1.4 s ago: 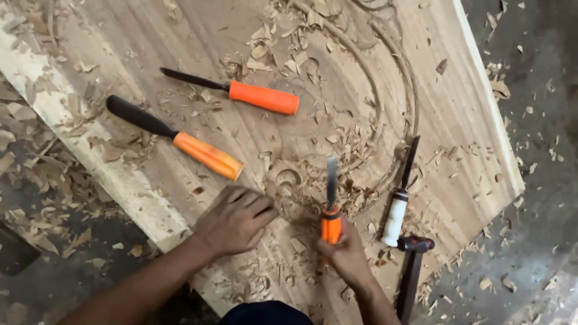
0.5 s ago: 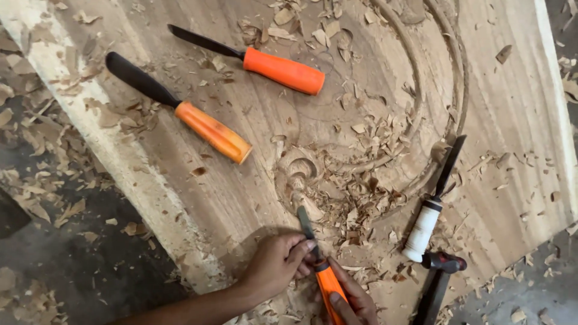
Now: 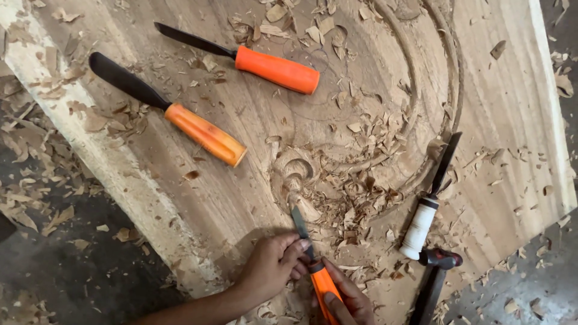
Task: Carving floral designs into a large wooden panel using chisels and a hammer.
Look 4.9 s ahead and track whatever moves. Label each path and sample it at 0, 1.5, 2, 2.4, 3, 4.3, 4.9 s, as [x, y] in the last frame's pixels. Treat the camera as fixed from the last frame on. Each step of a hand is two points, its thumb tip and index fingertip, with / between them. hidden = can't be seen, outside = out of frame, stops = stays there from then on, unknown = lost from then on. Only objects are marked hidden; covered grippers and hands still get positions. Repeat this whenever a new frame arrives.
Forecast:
narrow chisel with orange handle and black collar: [317, 268] [309, 269] [308, 271] [310, 275] [311, 247] [308, 250] [302, 275]
left hand: [305, 246]/[311, 249] [304, 243]/[307, 257] [304, 248]/[307, 262] [304, 248]/[310, 264] [301, 219]/[310, 232] [299, 221]/[308, 234] [301, 246]/[300, 252]
right hand: [326, 295]/[324, 264] [317, 297]/[320, 266] [314, 301]/[319, 269] [313, 306]/[320, 274] [317, 289]/[317, 260] [313, 284]/[311, 244] [305, 306]/[307, 269]

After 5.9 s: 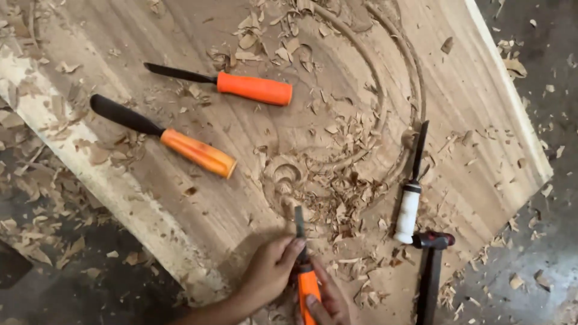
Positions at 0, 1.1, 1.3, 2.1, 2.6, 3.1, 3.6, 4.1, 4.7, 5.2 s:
narrow chisel with orange handle and black collar: [305, 269] [313, 246] [302, 266] [293, 262] [307, 262] [301, 259] [303, 257] [302, 248] [304, 248] [296, 216]
left hand: [303, 239]/[303, 251] [304, 214]/[314, 224] [300, 236]/[302, 244] [292, 231]/[290, 245] [314, 234]/[316, 239] [298, 233]/[289, 242] [302, 226]/[295, 235] [298, 219]/[292, 234] [298, 217]/[291, 232] [324, 227]/[328, 213]
right hand: [309, 296]/[314, 257] [309, 272]/[318, 236] [307, 290]/[311, 252] [299, 287]/[298, 259] [304, 289]/[317, 257] [299, 290]/[311, 263] [300, 292]/[312, 262] [302, 283]/[311, 250] [302, 283]/[312, 251] [303, 251]/[308, 220]

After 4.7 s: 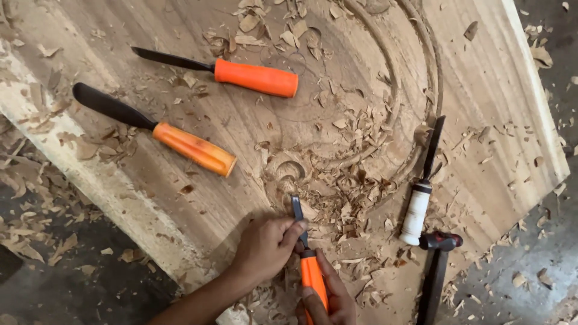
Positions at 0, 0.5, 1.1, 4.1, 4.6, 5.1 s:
narrow chisel with orange handle and black collar: [308, 255] [298, 233] [270, 223] [260, 192] [294, 203] [267, 199]
left hand: [301, 225]/[294, 239] [328, 244]/[333, 230] [304, 226]/[290, 216] [302, 189]/[294, 184] [325, 198]/[313, 198] [319, 198]/[306, 194]
right hand: [307, 291]/[317, 256] [306, 264]/[311, 230] [313, 266]/[317, 250] [251, 200]/[261, 189] unknown

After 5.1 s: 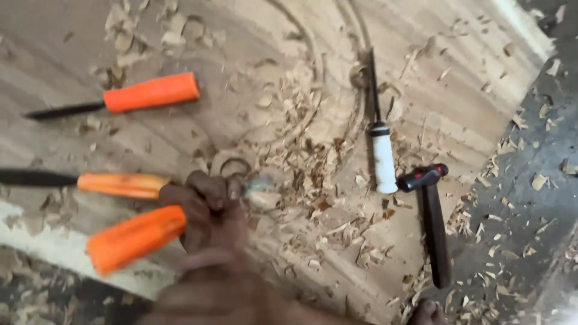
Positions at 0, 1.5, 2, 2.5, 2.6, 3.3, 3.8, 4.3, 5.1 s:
narrow chisel with orange handle and black collar: [173, 219] [286, 245] [279, 244] [262, 250] [259, 249] [268, 251] [267, 246] [271, 245] [311, 253]
left hand: [235, 198]/[220, 198] [279, 242]/[276, 227] [275, 230]/[279, 238] [259, 227]/[266, 236] [257, 229]/[265, 239] [265, 227]/[257, 239] [265, 222]/[255, 239] [263, 225]/[262, 228] [244, 235]/[253, 208]

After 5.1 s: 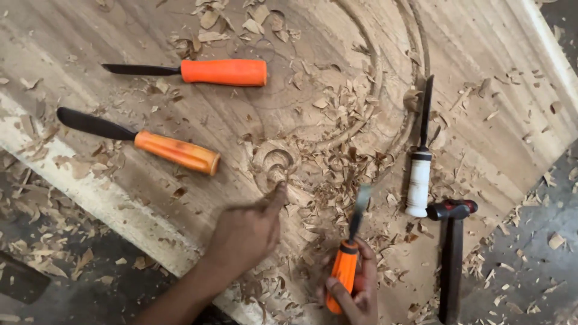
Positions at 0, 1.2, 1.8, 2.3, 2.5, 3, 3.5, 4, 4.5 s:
narrow chisel with orange handle and black collar: [349, 247] [300, 247] [300, 238] [348, 215] [362, 197] [364, 183] stops
gouge with smooth red-orange handle: [185, 70] [185, 70] [185, 70] [185, 70] [185, 70] [189, 57] [275, 144] [264, 145] [250, 144]
left hand: [278, 220]/[290, 197] [299, 223]/[294, 240] [298, 217]/[293, 237] [269, 234]/[271, 222] [196, 194]/[197, 159] [204, 80]/[197, 40] [295, 158]/[291, 151] [295, 155]/[283, 147] [283, 146]/[270, 148]
right hand: [335, 277]/[352, 238] [316, 283]/[321, 246] [315, 277]/[319, 239] [344, 238]/[357, 217] [357, 218]/[374, 197] [309, 256]/[316, 238] [365, 229]/[369, 216] [447, 241]/[476, 229] [435, 260]/[448, 253]

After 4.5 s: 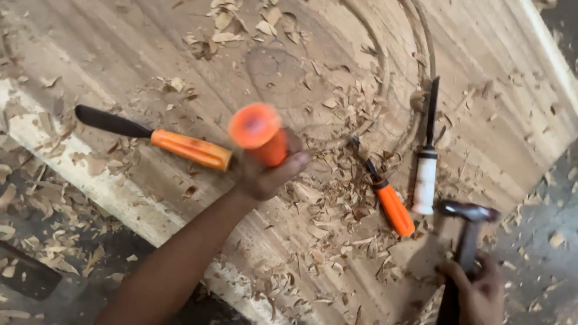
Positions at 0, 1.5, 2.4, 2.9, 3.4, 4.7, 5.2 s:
gouge with smooth red-orange handle: [270, 155] [270, 151] [254, 173] [264, 170] [274, 167] [248, 173] [322, 151]
red and black ball-peen hammer: [464, 253] [313, 110] [420, 171] [376, 210] [330, 135] [384, 249] [359, 279]
left hand: [304, 157]/[291, 159] [298, 150]/[292, 152] [284, 173]/[267, 177] [296, 185]/[300, 162] [304, 171]/[297, 164] [283, 183]/[274, 183] [347, 161]/[332, 167]
right hand: [446, 265]/[458, 257] [328, 159]/[335, 142] [398, 201]/[405, 182] [368, 237]/[362, 188] [344, 184]/[341, 146] [368, 262]/[364, 235] [389, 248]/[387, 226]

